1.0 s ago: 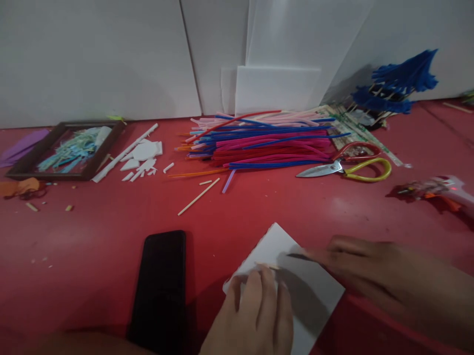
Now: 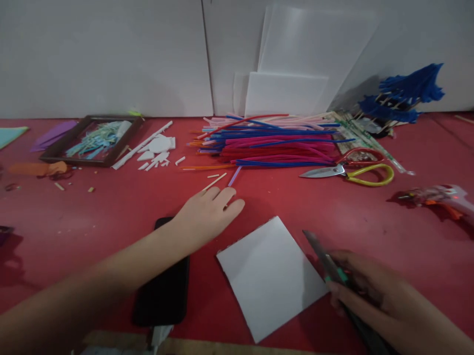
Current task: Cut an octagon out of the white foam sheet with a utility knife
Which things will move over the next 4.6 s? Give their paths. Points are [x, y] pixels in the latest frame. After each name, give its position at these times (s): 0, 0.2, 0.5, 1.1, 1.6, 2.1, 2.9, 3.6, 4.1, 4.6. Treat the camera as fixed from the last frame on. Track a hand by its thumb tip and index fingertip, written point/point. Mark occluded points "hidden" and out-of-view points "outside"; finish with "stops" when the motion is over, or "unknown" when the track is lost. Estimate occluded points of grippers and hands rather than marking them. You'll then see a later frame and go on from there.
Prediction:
white foam sheet: [271, 276] [270, 278] [274, 278] [266, 274] [267, 274] [267, 274] [268, 273] [272, 255] stops
black and green utility knife: [348, 295] [344, 303] [331, 278] [310, 281] [309, 279] [310, 289] [334, 307] [361, 298] [358, 277] [357, 229]
left hand: [221, 210]/[232, 208] [251, 272]/[248, 239] [275, 325]/[277, 288] [262, 291]/[266, 265] [262, 293]/[265, 265] [270, 310]/[266, 265] [265, 321]/[265, 263] [246, 267]/[248, 235] [234, 263]/[228, 258] [237, 193]/[240, 196]
right hand: [325, 277]/[312, 264] [323, 292]/[304, 273] [320, 270]/[292, 235] [298, 270]/[266, 252] [294, 266]/[266, 253] [300, 276]/[264, 253] [325, 296]/[287, 263] [328, 289]/[309, 290] [331, 259]/[309, 250] [321, 216]/[319, 204]

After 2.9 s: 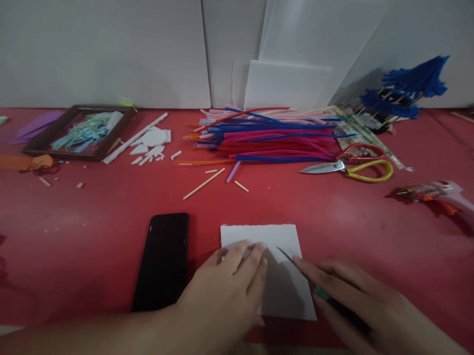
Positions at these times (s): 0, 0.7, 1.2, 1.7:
white foam sheet: [265, 269] [270, 251] stops
black and green utility knife: [333, 304] [358, 294] [356, 273] [355, 226]
left hand: [263, 317]/[264, 260] [244, 264]/[246, 232] [232, 260]/[227, 256] [235, 189]/[238, 192]
right hand: [324, 292]/[286, 260] [325, 285]/[307, 286] [330, 255]/[307, 246] [320, 212]/[317, 200]

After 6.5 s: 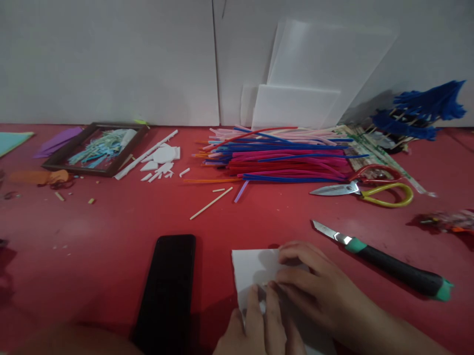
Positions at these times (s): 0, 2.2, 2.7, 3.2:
short wooden stick: [268, 286] [277, 283] [279, 282] [274, 280]
right hand: [286, 275]/[277, 287] [291, 269]/[288, 279] [288, 272]/[283, 283] [291, 272]/[287, 287]

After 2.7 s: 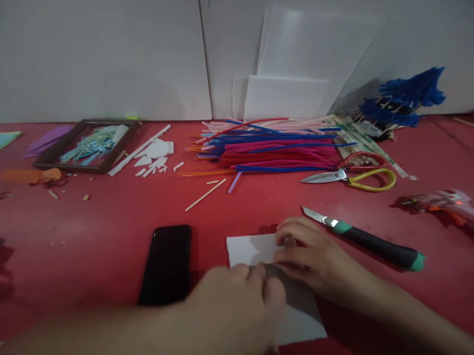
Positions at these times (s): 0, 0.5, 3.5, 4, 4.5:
left hand: [265, 314]/[258, 288] [211, 194]/[214, 205] unknown

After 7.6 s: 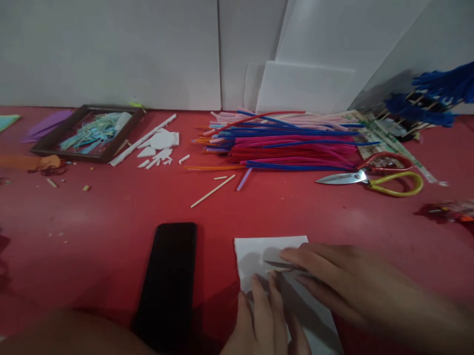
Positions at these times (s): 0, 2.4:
black and green utility knife: [344, 276] [376, 275]
right hand: [302, 269]/[277, 266] [355, 280]/[300, 277]

